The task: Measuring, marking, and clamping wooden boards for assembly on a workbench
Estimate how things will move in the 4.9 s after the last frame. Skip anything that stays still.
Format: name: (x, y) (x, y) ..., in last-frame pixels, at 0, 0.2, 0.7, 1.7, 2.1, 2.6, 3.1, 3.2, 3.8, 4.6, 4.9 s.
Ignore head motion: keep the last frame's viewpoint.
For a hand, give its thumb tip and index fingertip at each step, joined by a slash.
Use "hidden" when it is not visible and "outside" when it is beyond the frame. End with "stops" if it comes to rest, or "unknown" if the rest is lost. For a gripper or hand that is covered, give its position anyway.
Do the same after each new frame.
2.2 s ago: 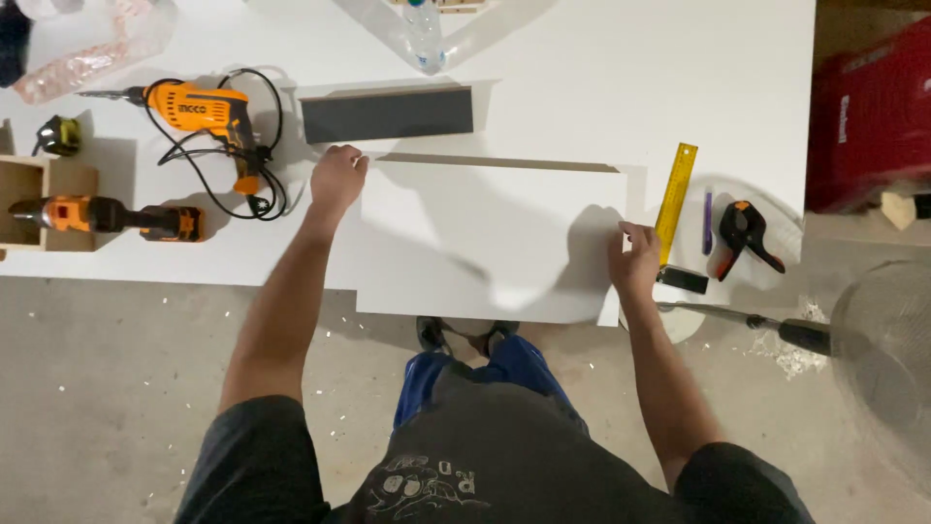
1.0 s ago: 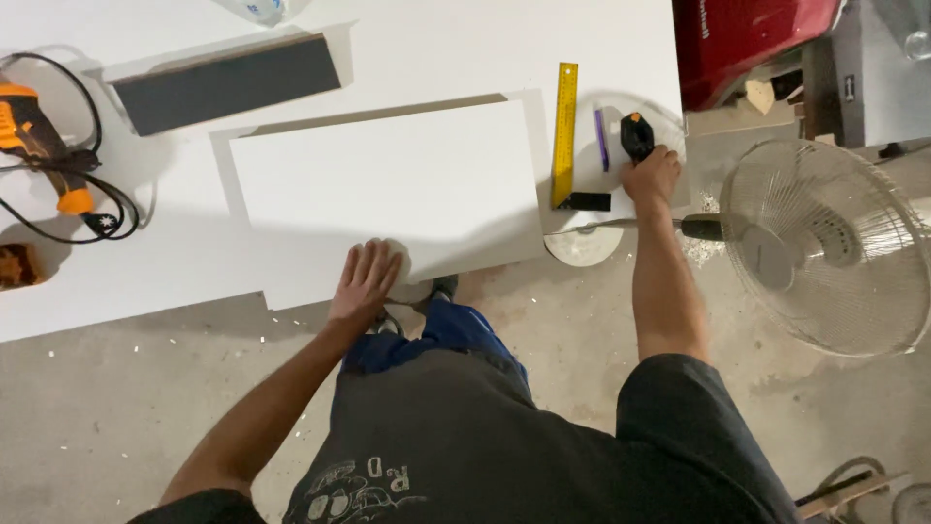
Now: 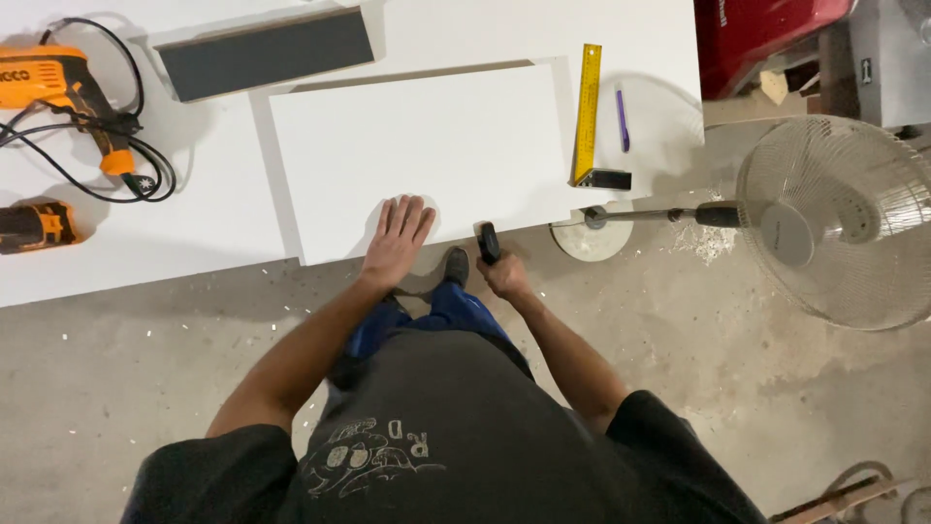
dark L-shaped wooden guide: (266, 52) (266, 52) (266, 52) (276, 39) (281, 163) (302, 181) (309, 180) (311, 181) (300, 178) stops
purple mechanical pencil: (623, 119) (623, 119) (623, 119) (625, 106) (581, 118) (458, 203) (415, 228) (401, 225) (374, 245) stops
left hand: (420, 234)/(434, 211) (421, 232)/(435, 209) (430, 246)/(426, 206) (233, 39)/(222, 41) (249, 162)/(249, 162) (280, 182)/(276, 179) (289, 182)/(288, 177) (292, 181)/(289, 176) (307, 212)/(277, 179) stops
right hand: (475, 262)/(487, 273) (472, 253)/(484, 263) (576, 200)/(580, 183) (626, 130)/(633, 135) (589, 148)/(587, 147) (480, 222)/(476, 222) (443, 243)/(440, 243) (428, 241)/(428, 237) (372, 244)/(377, 239) (357, 259)/(356, 250) (357, 258)/(356, 249)

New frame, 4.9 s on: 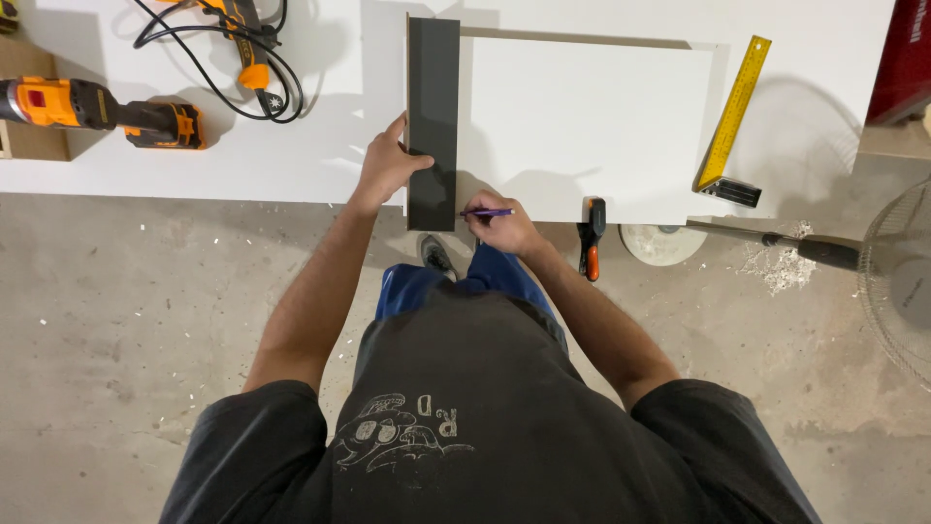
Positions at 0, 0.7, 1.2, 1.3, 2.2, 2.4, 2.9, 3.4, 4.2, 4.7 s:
dark L-shaped wooden guide: (432, 124) (431, 124) (430, 125) (430, 123) (430, 118) (432, 116) (433, 115) (376, 123) (831, 125) (820, 106)
purple mechanical pencil: (487, 213) (485, 211) (485, 212) (485, 211) (487, 129) (490, 87) (493, 25) (525, 137) (823, 172) (812, 153)
left hand: (434, 163)/(405, 118) (436, 163)/(407, 117) (435, 161)/(406, 115) (435, 162)/(407, 114) (437, 154)/(408, 110) (436, 156)/(408, 112) (425, 144)/(409, 115) (358, 135)/(353, 123) (581, 222)/(578, 205) (525, 226)/(522, 205)
right hand: (464, 218)/(464, 209) (464, 217)/(461, 207) (462, 217)/(461, 209) (462, 216)/(460, 208) (465, 138)/(464, 131) (465, 100)/(465, 94) (469, 35)/(470, 33) (498, 127)/(489, 127) (813, 159)/(840, 160) (805, 145)/(830, 138)

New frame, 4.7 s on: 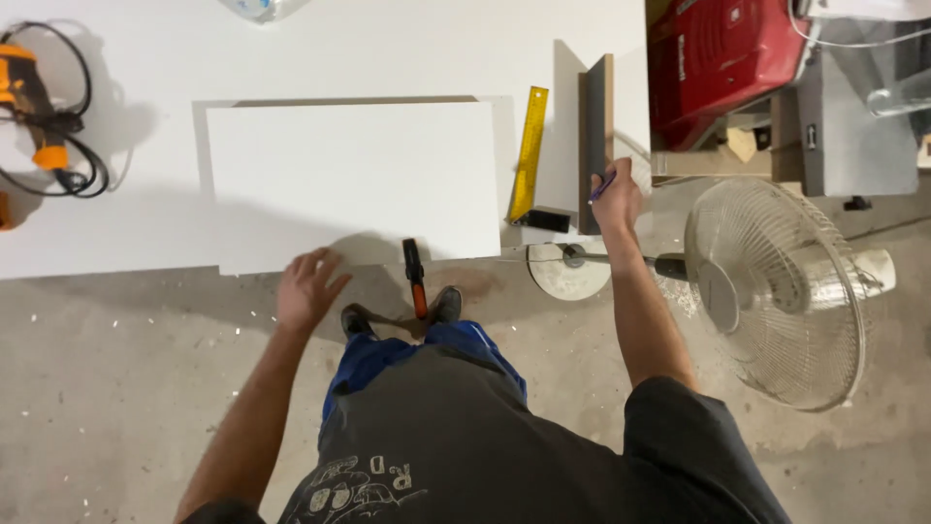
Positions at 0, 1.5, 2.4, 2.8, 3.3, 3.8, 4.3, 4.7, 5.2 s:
dark L-shaped wooden guide: (596, 144) (548, 169) stops
purple mechanical pencil: (602, 185) (288, 309) (296, 251) (284, 256) stops
yellow try square with black handle: (528, 157) (252, 213) (269, 223) (274, 230) stops
left hand: (348, 276)/(339, 257) (286, 299)/(249, 252) (294, 290)/(249, 248) stops
right hand: (596, 179)/(611, 170) (276, 298)/(279, 293) (271, 250)/(268, 249) (262, 249)/(261, 252) stops

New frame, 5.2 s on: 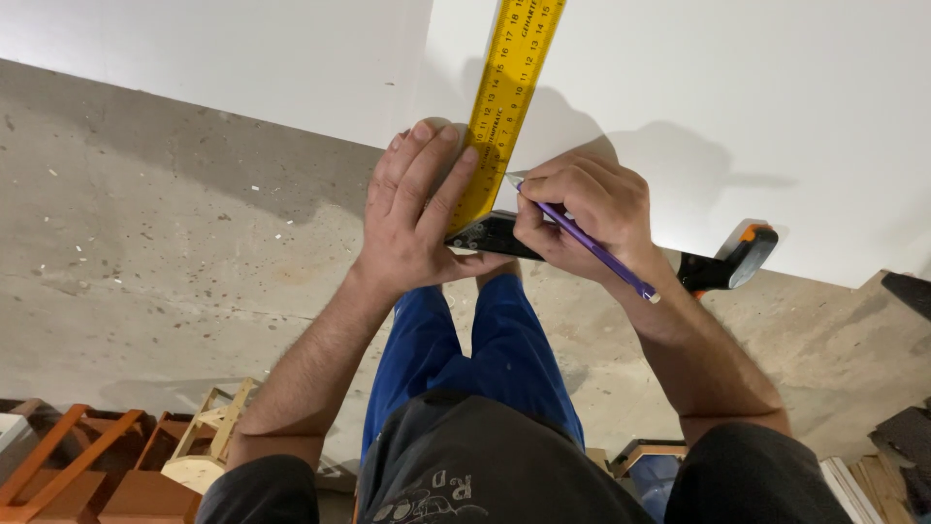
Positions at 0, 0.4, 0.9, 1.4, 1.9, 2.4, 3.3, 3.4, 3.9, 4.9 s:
purple mechanical pencil: (583, 237) (586, 237) (585, 236) (584, 237) (585, 238) (584, 237) (608, 236) (621, 225) (628, 235) outside
yellow try square with black handle: (508, 92) (508, 91) (509, 90) (507, 89) (508, 90) (510, 90) (510, 87) (507, 91) (521, 80) outside
left hand: (521, 254)/(482, 158) (522, 256)/(481, 157) (522, 254)/(480, 156) (523, 256)/(479, 157) (522, 256)/(479, 157) (521, 254)/(479, 157) (521, 255)/(468, 151) (520, 255)/(468, 151) (513, 246)/(466, 159) (406, 252)/(298, 148)
right hand: (523, 182)/(527, 200) (523, 184)/(528, 199) (524, 183)/(529, 201) (528, 182)/(528, 201) (525, 184)/(529, 201) (525, 184)/(525, 201) (530, 187)/(540, 192) (550, 177)/(558, 180) (595, 177)/(554, 159) outside

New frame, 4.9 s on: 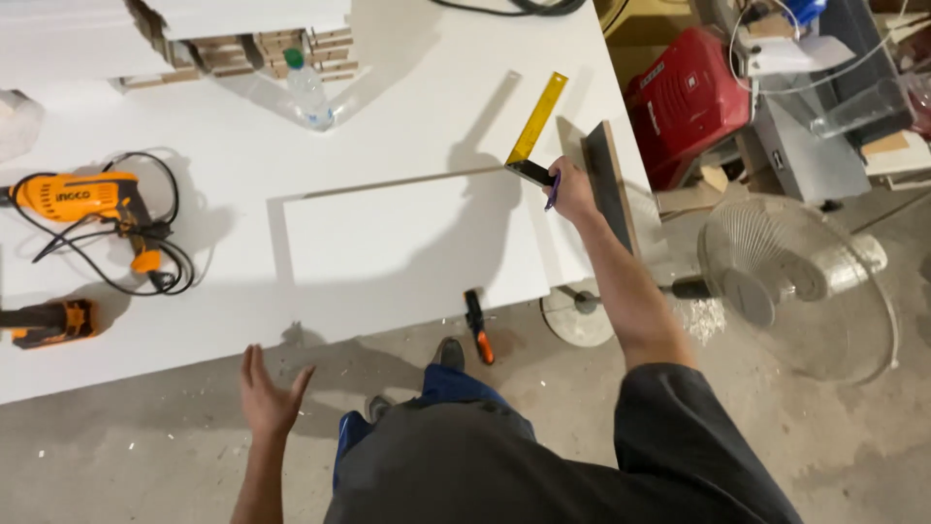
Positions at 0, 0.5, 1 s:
purple mechanical pencil: (553, 191) (553, 194) (558, 240)
orange and black cordless drill: (36, 320) (36, 320) outside
left hand: (309, 371)/(255, 346) (250, 379)/(198, 375) outside
right hand: (547, 190)/(554, 176) (556, 183)/(551, 177) (563, 226)/(549, 215)

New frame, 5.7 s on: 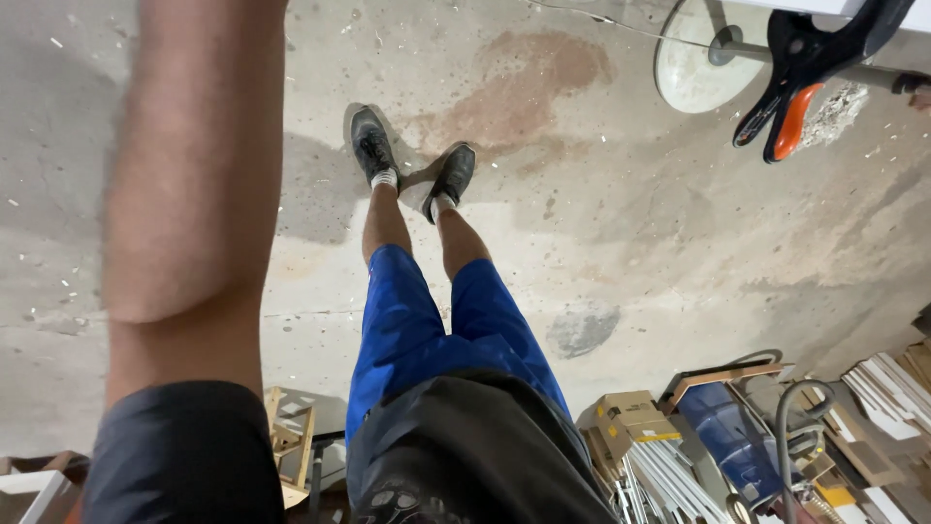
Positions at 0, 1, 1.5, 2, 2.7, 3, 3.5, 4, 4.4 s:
black and orange spring clamp: (804, 65) (804, 65) (804, 65) (804, 65) (804, 65) (804, 65) (800, 99) (748, 65) outside

